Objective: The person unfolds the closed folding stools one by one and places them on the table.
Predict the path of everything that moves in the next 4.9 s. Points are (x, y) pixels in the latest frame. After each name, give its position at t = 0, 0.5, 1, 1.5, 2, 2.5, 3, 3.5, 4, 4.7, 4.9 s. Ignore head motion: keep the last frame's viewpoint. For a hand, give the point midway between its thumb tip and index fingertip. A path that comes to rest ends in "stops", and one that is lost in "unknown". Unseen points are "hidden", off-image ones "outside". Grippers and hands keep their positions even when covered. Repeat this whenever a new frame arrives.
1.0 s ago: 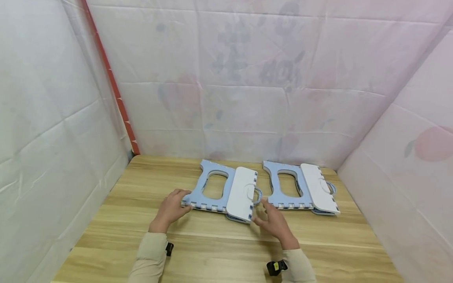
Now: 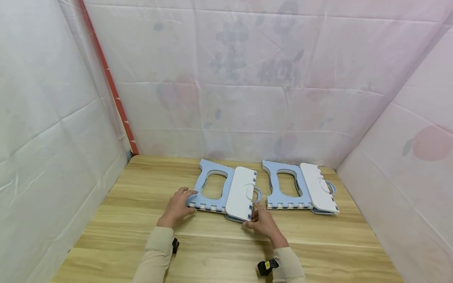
light blue and white folding stool: (226, 191) (226, 192) (226, 191) (226, 192) (227, 190) (227, 189) (227, 188) (226, 185) (224, 185) (221, 183) (220, 182)
left hand: (202, 204) (207, 203) (208, 205) (208, 205) (208, 206) (208, 208) (207, 210) (205, 210) (204, 212) stops
right hand: (256, 214) (256, 216) (254, 216) (254, 217) (256, 213) (258, 212) (259, 210) (256, 206) (254, 202) (248, 201) (245, 199)

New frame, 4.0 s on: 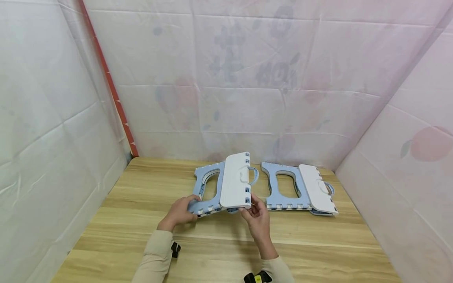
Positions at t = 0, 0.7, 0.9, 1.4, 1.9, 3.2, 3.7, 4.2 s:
light blue and white folding stool: (223, 186) (220, 184) (219, 183) (217, 182) (213, 180) (208, 177) (204, 176) (200, 174)
right hand: (252, 203) (246, 201) (243, 200) (238, 199) (230, 197) (221, 189) (215, 186) (210, 182)

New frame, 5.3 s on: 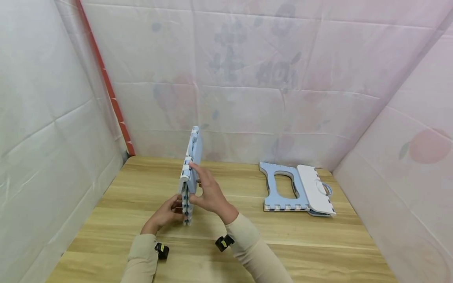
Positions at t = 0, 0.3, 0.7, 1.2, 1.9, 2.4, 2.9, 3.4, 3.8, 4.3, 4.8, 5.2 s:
right hand: (196, 181) (194, 181) (194, 181) (194, 180) (195, 181) (199, 191) (201, 201) (197, 209) (193, 211) (194, 211) (195, 211) (200, 210)

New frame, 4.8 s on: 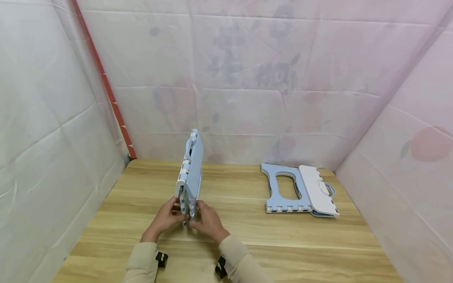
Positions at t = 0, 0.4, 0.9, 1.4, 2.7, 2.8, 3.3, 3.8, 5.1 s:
left hand: (192, 210) (187, 210) (185, 210) (182, 208) (177, 204) (177, 204) (176, 203) (178, 203) (171, 188)
right hand: (197, 214) (202, 213) (208, 212) (211, 212) (216, 210) (216, 210) (216, 209) (216, 209) (216, 187)

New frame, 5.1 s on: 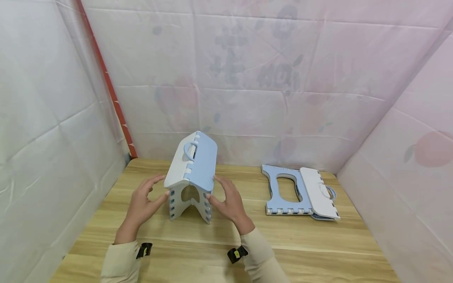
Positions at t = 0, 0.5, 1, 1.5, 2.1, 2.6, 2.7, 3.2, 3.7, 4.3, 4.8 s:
left hand: (171, 187) (184, 183) (190, 178) (191, 179) (192, 179) (193, 179) stops
right hand: (216, 188) (209, 183) (203, 181) stops

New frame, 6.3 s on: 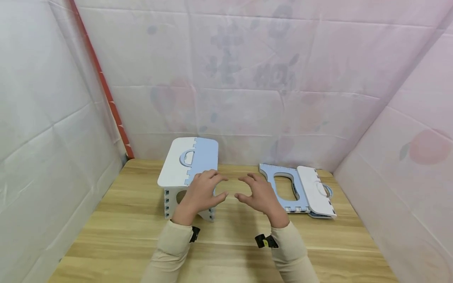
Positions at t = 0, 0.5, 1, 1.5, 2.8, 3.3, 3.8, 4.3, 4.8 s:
left hand: (233, 189) (247, 191) (258, 201) (262, 204) (273, 209) stops
right hand: (244, 189) (260, 191) (273, 196) (286, 201) (311, 206) (322, 206) (330, 211) (334, 216) (330, 217)

